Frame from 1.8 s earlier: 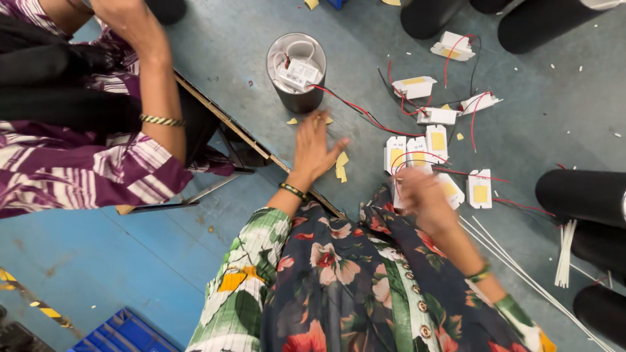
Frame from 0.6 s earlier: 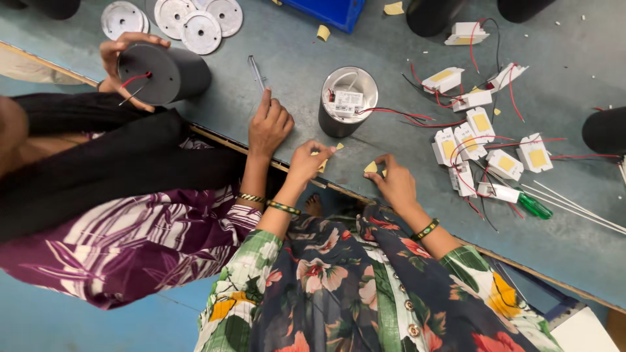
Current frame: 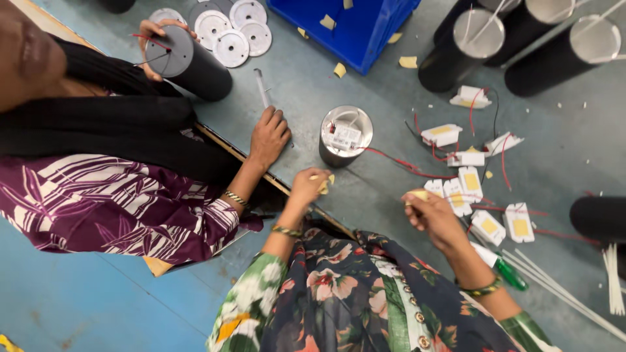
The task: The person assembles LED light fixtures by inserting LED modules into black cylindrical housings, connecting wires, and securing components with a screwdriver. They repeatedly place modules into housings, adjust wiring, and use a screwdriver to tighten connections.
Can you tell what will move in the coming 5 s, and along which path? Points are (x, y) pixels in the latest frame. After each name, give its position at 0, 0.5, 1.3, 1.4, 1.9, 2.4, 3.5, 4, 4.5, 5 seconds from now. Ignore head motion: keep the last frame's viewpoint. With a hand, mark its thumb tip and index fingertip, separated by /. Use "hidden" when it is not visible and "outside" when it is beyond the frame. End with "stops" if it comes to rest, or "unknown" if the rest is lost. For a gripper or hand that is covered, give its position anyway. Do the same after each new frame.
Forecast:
bunch of yellow paper scraps: (326, 183) (283, 72) hidden hidden hidden hidden hidden hidden hidden hidden
yellow paper scrap: (418, 196) (330, 39) hidden hidden hidden hidden hidden hidden hidden hidden
wide yellow paper scrap: (408, 62) (408, 62) (408, 62) (408, 62) hidden hidden hidden hidden (387, 94) (342, 7)
short black wire: hidden hidden outside outside outside outside hidden hidden (316, 61) (338, 74)
left hand: (325, 173)/(322, 175) (279, 52)/(286, 63) (288, 12)/(281, 7) (295, 31)/(284, 17) (313, 56)/(313, 54) (343, 83)/(335, 53) (338, 4)/outside (294, 42)/(303, 40) (308, 88)/(306, 85) outside
right hand: (409, 196)/(404, 200) (331, 47)/(322, 50) (373, 76)/(374, 76) (390, 74)/(394, 65) (395, 52)/(399, 40) (389, 44)/(393, 38) (390, 36)/(398, 21) (400, 34)/(405, 35) (387, 78)/(387, 79) (339, 18)/(336, 21)

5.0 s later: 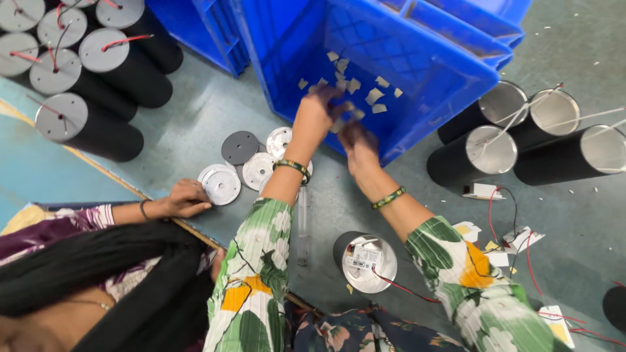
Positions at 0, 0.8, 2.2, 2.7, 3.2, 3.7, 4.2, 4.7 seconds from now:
short black wire: (357, 202) (430, 267) hidden hidden hidden hidden hidden hidden
small yellow paper scrap: (349, 288) (349, 288) (349, 288) (349, 288) (352, 293) (355, 277) (326, 122) (316, 131)
left hand: (341, 107)/(340, 99) (397, 291)/(408, 295) (468, 239)/(469, 236) (402, 260)/(399, 251) (352, 299)/(348, 290) (351, 272)/(344, 268) (329, 119)/(326, 112) (313, 134)/(312, 129)
right hand: (347, 128)/(343, 129) (430, 281)/(421, 270) outside outside (556, 334)/(557, 324) (557, 343)/(558, 332) outside outside

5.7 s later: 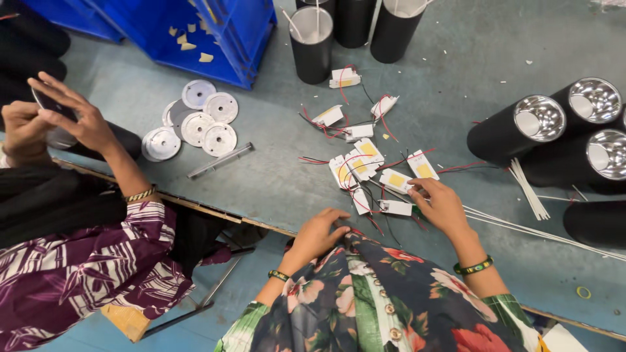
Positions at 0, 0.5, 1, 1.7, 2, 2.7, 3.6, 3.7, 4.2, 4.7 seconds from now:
black cylindrical housing with white wires: (311, 44) (311, 44) (290, 48) (278, 185) (286, 181) stops
white LED driver with red and black wires: (395, 207) (395, 207) (395, 207) (393, 166) (373, 163) (342, 184) (336, 176) (334, 177) (334, 183) (336, 185)
left hand: (345, 230)/(345, 216) (310, 102)/(303, 77) (285, 67)/(284, 61) (277, 215)/(280, 208) (247, 202)/(241, 190) (296, 197)/(295, 190) (291, 191)/(289, 188) (292, 192)/(290, 189) (295, 195)/(294, 193) (299, 197)/(297, 195)
right hand: (411, 194)/(412, 183) (385, 205)/(387, 196) (379, 233)/(388, 216) (405, 171)/(391, 162) (382, 174)/(372, 159) (322, 198)/(341, 177) (335, 191)/(340, 169) (333, 196)/(338, 171) (328, 201)/(340, 173) (329, 203)/(346, 174)

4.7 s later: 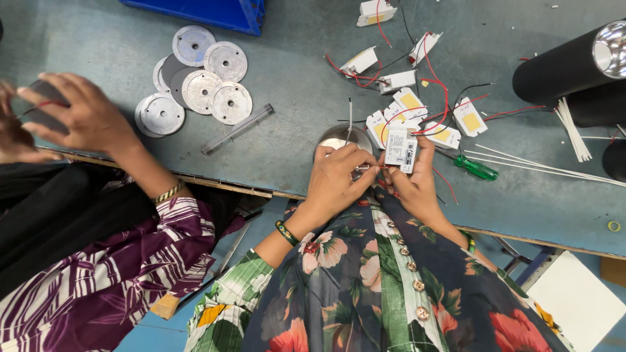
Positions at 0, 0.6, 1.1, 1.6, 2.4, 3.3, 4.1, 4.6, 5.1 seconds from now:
white LED driver with red and black wires: (401, 150) (395, 153) (396, 150) (398, 146) (399, 149) (400, 147) (385, 133) (386, 121) (386, 126)
left hand: (376, 170)/(371, 167) (376, 171)/(371, 169) (380, 169)/(373, 167) (357, 115)/(353, 108) (376, 168)/(370, 161) (379, 164)/(372, 159) (364, 158)/(361, 132) (362, 140)/(364, 129) (370, 144)/(366, 138)
right hand: (393, 169)/(411, 136) (388, 170)/(410, 138) (389, 167)/(408, 136) (394, 165)/(404, 136) (391, 165)/(411, 135) (393, 166)/(408, 133) (387, 151)/(391, 119) (378, 142)/(379, 104) (383, 141)/(379, 111)

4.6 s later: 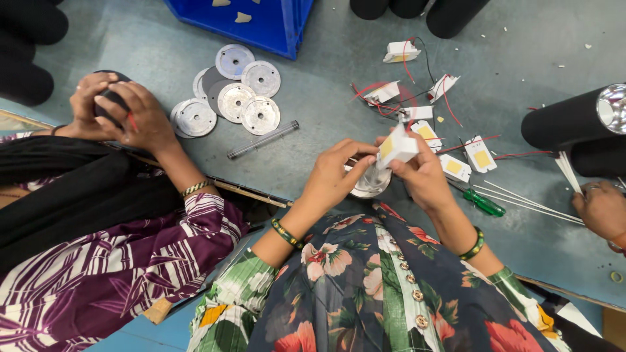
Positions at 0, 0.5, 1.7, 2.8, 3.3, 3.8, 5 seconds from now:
white LED driver with red and black wires: (395, 148) (395, 153) (400, 161) (402, 164) stops
yellow adhesive backing paper: (385, 148) (385, 150) (392, 158) (392, 158) (391, 159) (392, 159) (378, 179)
left hand: (373, 161)/(375, 151) (378, 166)/(376, 160) (384, 169)/(383, 163) (383, 165)/(375, 160) (382, 170)/(376, 167) (388, 157)/(381, 156) (372, 181)/(369, 180)
right hand: (386, 166)/(390, 132) (391, 165)/(390, 138) (396, 172)/(399, 147) (400, 175)/(401, 156) (399, 181)/(408, 156) (399, 181)/(412, 156) (401, 180)/(413, 152)

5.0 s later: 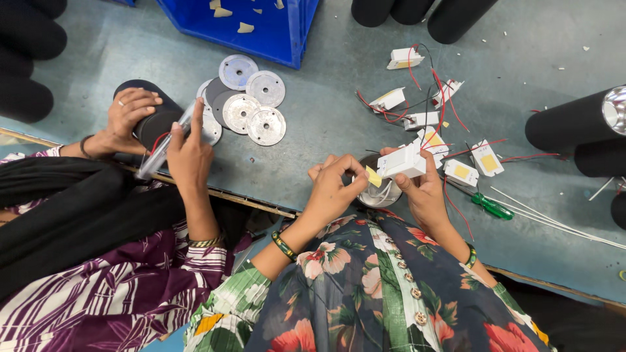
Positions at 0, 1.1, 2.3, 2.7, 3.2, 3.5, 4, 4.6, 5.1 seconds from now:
black cylindrical housing with white wires: (377, 183) (377, 183) (377, 183) (377, 183) (363, 190) (361, 189) (365, 188) (361, 188) (356, 187)
white LED driver with red and black wires: (401, 162) (400, 161) (386, 165) (384, 165) (363, 181) (363, 182) (365, 182) (361, 178) (357, 186)
left hand: (366, 179)/(363, 177) (233, 10)/(221, 5) (356, 169)/(355, 164) (356, 165)/(355, 160) (358, 158)/(359, 152) (353, 164)/(356, 154) (344, 190)/(337, 180) (350, 188)/(342, 177) (326, 179)/(322, 166)
right hand: (396, 176)/(407, 147) (397, 176)/(405, 150) (391, 179)/(391, 155) (400, 177)/(387, 152) (379, 200)/(377, 169) (372, 203)/(384, 181) (373, 204)/(384, 182) (370, 199)/(386, 185) (369, 198)/(375, 198)

